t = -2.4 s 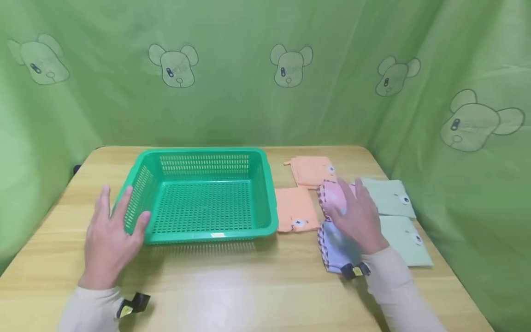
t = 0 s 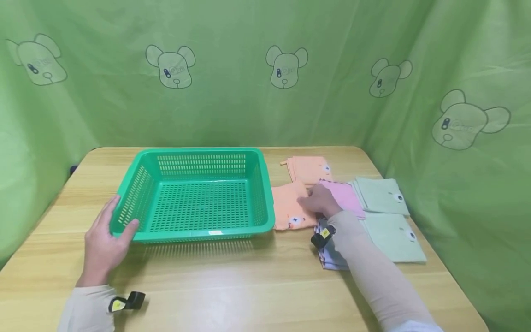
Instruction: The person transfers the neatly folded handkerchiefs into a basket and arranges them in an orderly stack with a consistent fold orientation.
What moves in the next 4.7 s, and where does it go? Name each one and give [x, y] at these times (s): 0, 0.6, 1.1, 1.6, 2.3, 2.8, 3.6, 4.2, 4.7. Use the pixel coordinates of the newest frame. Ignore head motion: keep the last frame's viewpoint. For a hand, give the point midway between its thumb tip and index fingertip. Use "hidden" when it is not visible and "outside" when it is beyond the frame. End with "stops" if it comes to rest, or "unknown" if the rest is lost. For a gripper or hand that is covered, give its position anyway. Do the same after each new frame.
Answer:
folded orange bear handkerchief: [292, 206] [292, 201] [294, 199] [296, 197] [297, 190] [297, 182] [298, 173] [297, 163] [297, 155]
left hand: [143, 205] [144, 206] [153, 209] stops
right hand: [316, 201] [315, 191] [317, 187] [317, 183] [316, 175] [317, 169] [318, 160] [319, 149] [318, 141]

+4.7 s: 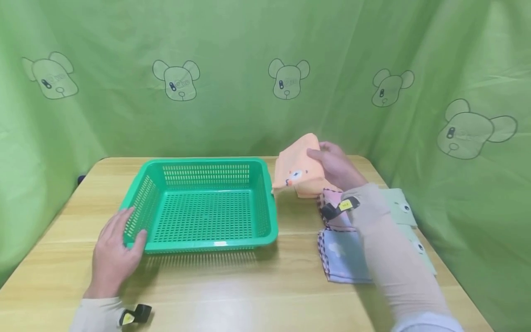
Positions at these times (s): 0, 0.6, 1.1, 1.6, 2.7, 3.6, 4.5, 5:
folded orange bear handkerchief: [300, 164] [290, 161] [280, 164] [272, 163] [255, 166] [243, 175] [227, 179] [222, 185]
right hand: [321, 149] [311, 146] [302, 148] [294, 148] [277, 151] [265, 159] [248, 165] [244, 173]

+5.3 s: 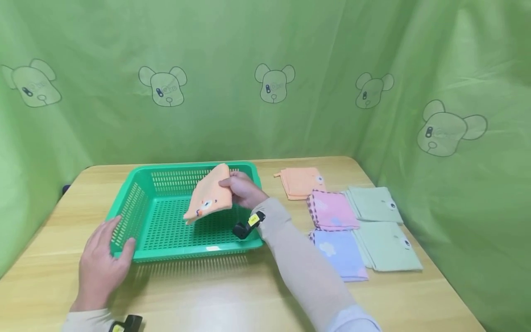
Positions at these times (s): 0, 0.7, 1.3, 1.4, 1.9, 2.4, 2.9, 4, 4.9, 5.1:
folded orange bear handkerchief: [210, 194] [208, 199] [210, 204] [211, 205] [212, 209] stops
right hand: [233, 181] [231, 190] [234, 196] [235, 197] [241, 204] [244, 202] [245, 201] [243, 194] stops

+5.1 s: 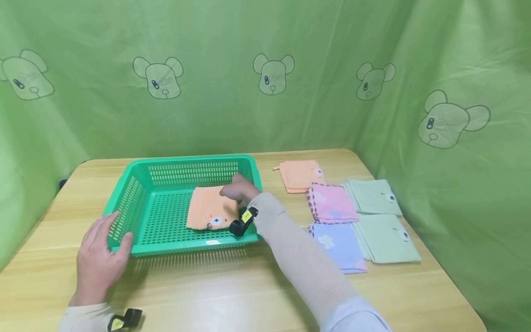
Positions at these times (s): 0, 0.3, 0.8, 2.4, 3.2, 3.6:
right hand: [241, 187] [241, 185] [241, 170] [327, 155] [341, 161] [346, 165]

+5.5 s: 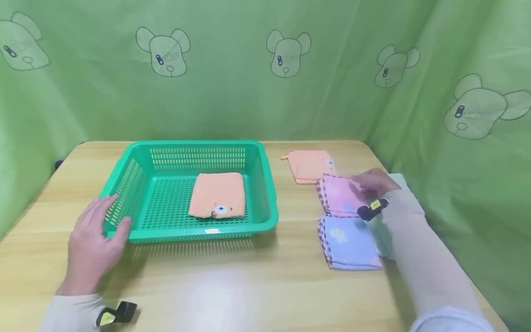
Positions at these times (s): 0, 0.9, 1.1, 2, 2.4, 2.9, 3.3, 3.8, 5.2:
folded pink handkerchief with checkered trim: [344, 196] [344, 195] [344, 195] [345, 187] [346, 183] [347, 181] [348, 179] [346, 174] [340, 164]

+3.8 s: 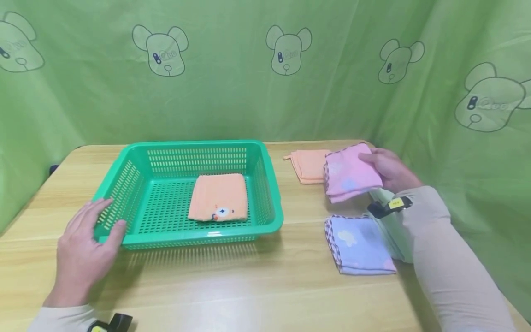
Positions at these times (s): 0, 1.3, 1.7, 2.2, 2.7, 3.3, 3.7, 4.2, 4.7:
folded pink handkerchief with checkered trim: [353, 172] [346, 160] [341, 156] [334, 154] [328, 151] [322, 148] [316, 146] [306, 144] [298, 143]
right hand: [366, 152] [363, 140] [359, 136] [352, 134] [346, 130] [340, 127] [334, 125] [323, 123] [317, 121]

